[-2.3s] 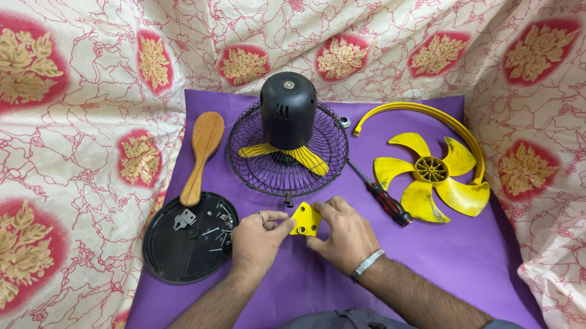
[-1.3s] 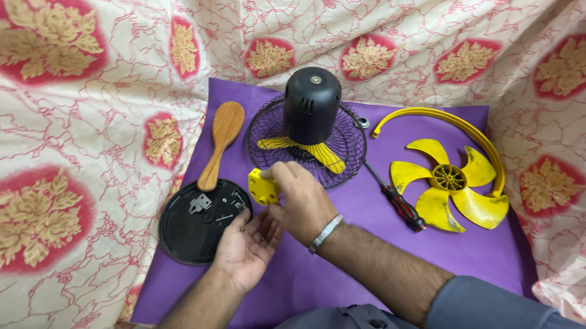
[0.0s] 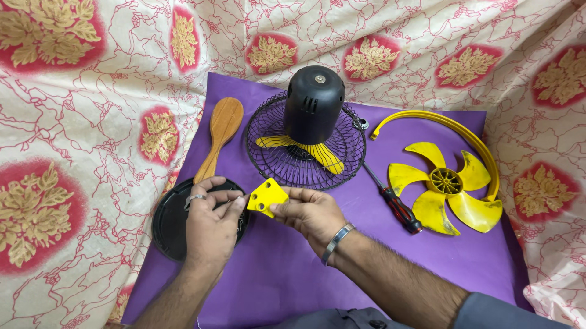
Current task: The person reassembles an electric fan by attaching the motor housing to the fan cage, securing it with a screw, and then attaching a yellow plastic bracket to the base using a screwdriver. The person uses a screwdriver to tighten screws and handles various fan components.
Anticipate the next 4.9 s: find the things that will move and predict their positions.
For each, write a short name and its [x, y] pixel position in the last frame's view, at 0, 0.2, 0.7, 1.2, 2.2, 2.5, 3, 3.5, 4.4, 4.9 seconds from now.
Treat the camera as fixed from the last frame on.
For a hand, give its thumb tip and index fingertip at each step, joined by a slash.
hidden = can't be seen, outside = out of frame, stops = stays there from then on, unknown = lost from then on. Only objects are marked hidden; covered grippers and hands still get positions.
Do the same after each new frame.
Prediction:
yellow plastic bracket: [267, 197] [278, 190] [292, 185] [294, 186] [244, 221] [179, 248] [187, 234] [226, 211] [299, 194] [307, 193]
left hand: [240, 201]/[223, 181] [248, 186]/[230, 168] [268, 185]/[257, 157] [273, 187]/[254, 156] [226, 220]/[226, 211] [170, 257]/[166, 245] [184, 251]/[193, 236] [225, 229]/[231, 212] [297, 210]/[304, 196] [302, 210]/[308, 196]
right hand: [276, 208]/[274, 194] [286, 201]/[282, 188] [300, 195]/[297, 178] [302, 198]/[301, 178] [279, 211]/[276, 218] [244, 222]/[243, 214] [235, 213]/[237, 211] [253, 213]/[254, 208] [303, 205]/[308, 188] [310, 207]/[323, 185]

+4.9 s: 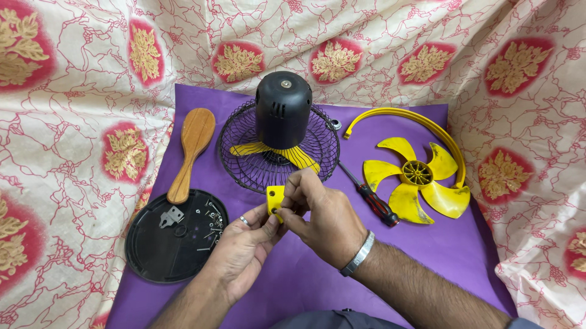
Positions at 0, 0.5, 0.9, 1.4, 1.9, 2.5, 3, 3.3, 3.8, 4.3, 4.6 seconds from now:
yellow plastic bracket: [276, 200] [281, 198] [292, 198] [286, 200] [295, 224] [265, 229] stops
small metal screw: hidden hidden hidden [297, 205] [313, 228] [322, 236] [326, 236] [325, 226] [315, 211] [308, 211] [307, 210]
small metal nut: hidden hidden hidden hidden [295, 242] [295, 242] [300, 228] [303, 220] [307, 206] [300, 209] [301, 207]
left hand: [275, 217]/[281, 203] [288, 223]/[294, 209] [290, 219]/[294, 204] [287, 217]/[289, 205] [274, 240]/[282, 232] [250, 245]/[236, 229] [312, 215]/[305, 214] [314, 214]/[312, 215] [299, 211]/[302, 203] stops
right hand: [281, 213]/[293, 191] [280, 217]/[289, 192] [293, 220]/[300, 191] [303, 211]/[308, 197] [327, 225]/[327, 217] [329, 233]/[331, 226] [334, 233]/[336, 227] [334, 227]/[339, 217] [323, 216]/[329, 199] [315, 216]/[325, 202] [313, 213]/[324, 199]

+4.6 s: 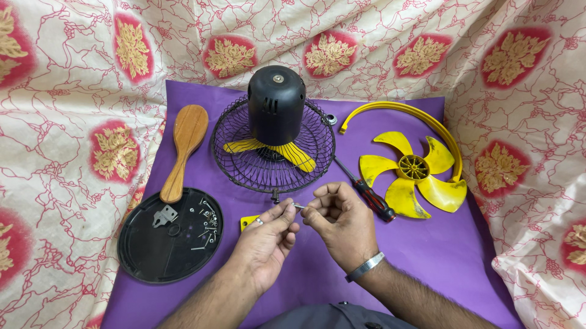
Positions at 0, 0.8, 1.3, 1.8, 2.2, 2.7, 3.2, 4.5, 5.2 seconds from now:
small metal screw: [300, 207] [290, 203] [279, 203] [273, 208] [278, 211] [284, 216] [291, 220] [264, 191] [259, 183]
small metal nut: [295, 205] hidden hidden hidden hidden hidden hidden hidden [254, 179]
left hand: [290, 209]/[292, 203] [282, 201]/[283, 203] [269, 202]/[269, 199] [266, 206]/[263, 193] [272, 208]/[277, 204] [277, 203]/[283, 201] [284, 215]/[287, 215] [258, 190]/[262, 184] [246, 182]/[238, 156]
right hand: [307, 211]/[317, 196] [297, 205]/[304, 186] [286, 201]/[292, 182] [279, 206]/[282, 193] [280, 217]/[284, 217] [289, 213]/[288, 208] [292, 214]/[294, 229] [269, 201]/[272, 192] [268, 193]/[266, 191]

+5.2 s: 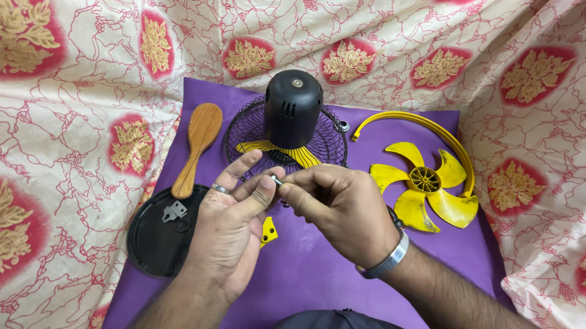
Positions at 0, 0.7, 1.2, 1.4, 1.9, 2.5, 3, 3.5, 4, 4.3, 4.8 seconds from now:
yellow plastic bracket: [268, 231] [268, 231] [268, 231] [268, 231] [268, 231] [268, 231] [268, 231] [265, 236] [298, 250] [295, 252] [289, 255]
small metal screw: [278, 183] [287, 187] [285, 190] [285, 192] [287, 199] [295, 203] [290, 210] [309, 224] hidden hidden hidden
left hand: [266, 181]/[258, 155] [280, 186]/[251, 145] [276, 189]/[249, 141] [273, 191]/[250, 138] [278, 195]/[255, 153] [286, 204]/[261, 166] [283, 216]/[262, 180] [277, 259]/[251, 217] [303, 268]/[280, 217] [312, 269]/[293, 235] [306, 269]/[293, 240]
right hand: [287, 193]/[284, 191] [296, 194]/[299, 186] [294, 197]/[298, 187] [294, 199]/[297, 189] [290, 192]/[306, 202] [301, 197]/[315, 208] [299, 211]/[305, 208] [316, 225]/[321, 221] [308, 245]/[308, 235] [300, 246]/[300, 238] [292, 253]/[284, 244]

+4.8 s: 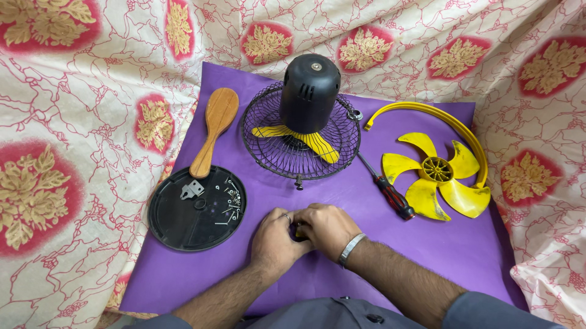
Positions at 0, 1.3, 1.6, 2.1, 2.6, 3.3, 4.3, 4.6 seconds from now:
yellow plastic bracket: [299, 230] [310, 219] stops
red and black screwdriver: [386, 187] [382, 187] [356, 204] [382, 168] [363, 153] [344, 161] [314, 151] [310, 149]
left hand: [315, 246]/[303, 218] [300, 216]/[299, 208] [297, 215]/[297, 208] stops
right hand: [302, 229]/[295, 220] [389, 198]/[402, 197] [353, 220]/[369, 195] [381, 175]/[395, 163] [350, 154]/[381, 116] [328, 173]/[353, 127] [307, 171]/[321, 119] [300, 172]/[312, 123]

